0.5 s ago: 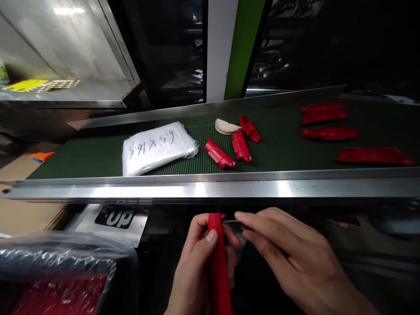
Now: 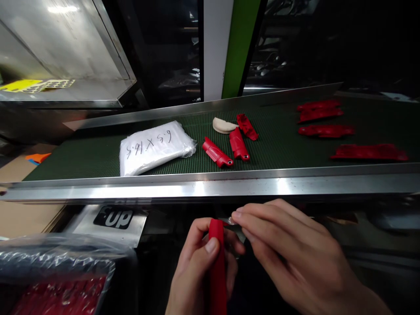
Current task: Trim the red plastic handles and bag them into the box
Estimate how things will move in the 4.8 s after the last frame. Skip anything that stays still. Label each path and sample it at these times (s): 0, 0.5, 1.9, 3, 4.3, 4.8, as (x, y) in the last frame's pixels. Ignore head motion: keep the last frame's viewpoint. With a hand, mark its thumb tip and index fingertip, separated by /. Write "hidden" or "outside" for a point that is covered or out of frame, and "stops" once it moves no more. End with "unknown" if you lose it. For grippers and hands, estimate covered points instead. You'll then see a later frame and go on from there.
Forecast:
red plastic handle: (218, 271) (219, 272) (209, 263) (228, 274) (242, 301) (241, 306)
cream-handled trimming knife: (239, 227) (240, 230) (259, 257) (271, 232) (273, 244) (273, 245)
left hand: (214, 234)/(225, 238) (216, 236)/(227, 240) (217, 216)/(218, 224) (244, 275)/(240, 266) (235, 268)/(260, 265) unknown
right hand: (259, 235)/(236, 222) (261, 237)/(238, 225) (283, 268)/(253, 261) (289, 245)/(265, 230) (286, 266)/(258, 259) (289, 262)/(258, 261)

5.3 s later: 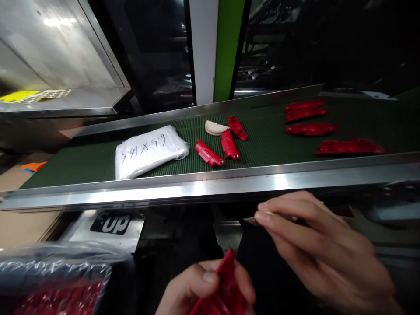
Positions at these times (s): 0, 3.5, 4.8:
red plastic handle: (221, 293) (251, 150) (251, 150)
red plastic handle: (237, 128) (252, 170) (217, 271)
cream-handled trimming knife: (269, 219) (334, 216) (236, 229)
left hand: (221, 270)/(252, 301) (256, 179)/(250, 164) (213, 234)/(226, 243)
right hand: (281, 229)/(260, 220) (291, 210)/(290, 185) (259, 243)/(232, 229)

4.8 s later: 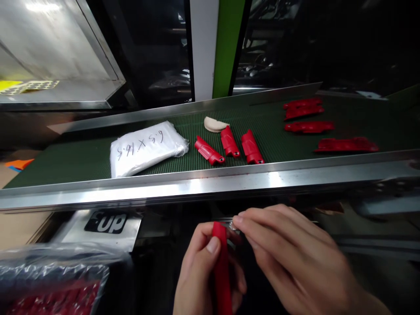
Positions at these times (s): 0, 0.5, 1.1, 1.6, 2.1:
red plastic handle: (222, 270) (218, 268) (209, 255) (214, 256) (223, 259)
cream-handled trimming knife: (241, 227) (248, 237) (258, 236) (267, 235) (269, 231)
left hand: (217, 232)/(229, 241) (208, 227)/(226, 235) (199, 208)/(220, 215) (235, 235)/(226, 230) (251, 253)/(234, 243)
right hand: (265, 240)/(237, 227) (262, 252)/(235, 238) unknown

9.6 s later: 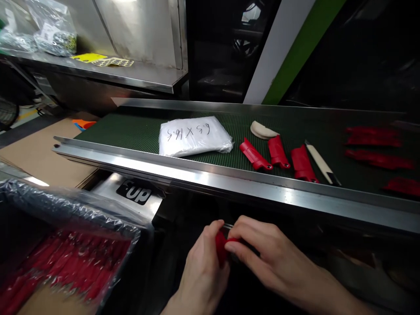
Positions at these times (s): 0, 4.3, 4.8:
small clear plastic bag: hidden (217, 139) (196, 185)
right hand: (235, 242)/(231, 251) (210, 141)/(215, 142) (199, 190)/(202, 204)

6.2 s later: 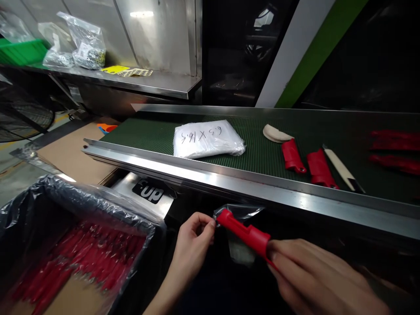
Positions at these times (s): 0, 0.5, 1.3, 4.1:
red plastic handle: (246, 234) (230, 237) (215, 244) hidden
red plastic handle: (293, 157) (293, 157) (293, 157) (227, 171)
small clear plastic bag: (240, 223) (226, 232) (213, 241) hidden
left hand: (215, 220)/(214, 227) (211, 225)/(215, 230) (207, 240)/(213, 245) (173, 203)/(162, 179)
right hand: (282, 275)/(265, 265) (260, 260)/(239, 255) (235, 251)/(221, 252) (234, 190)/(231, 171)

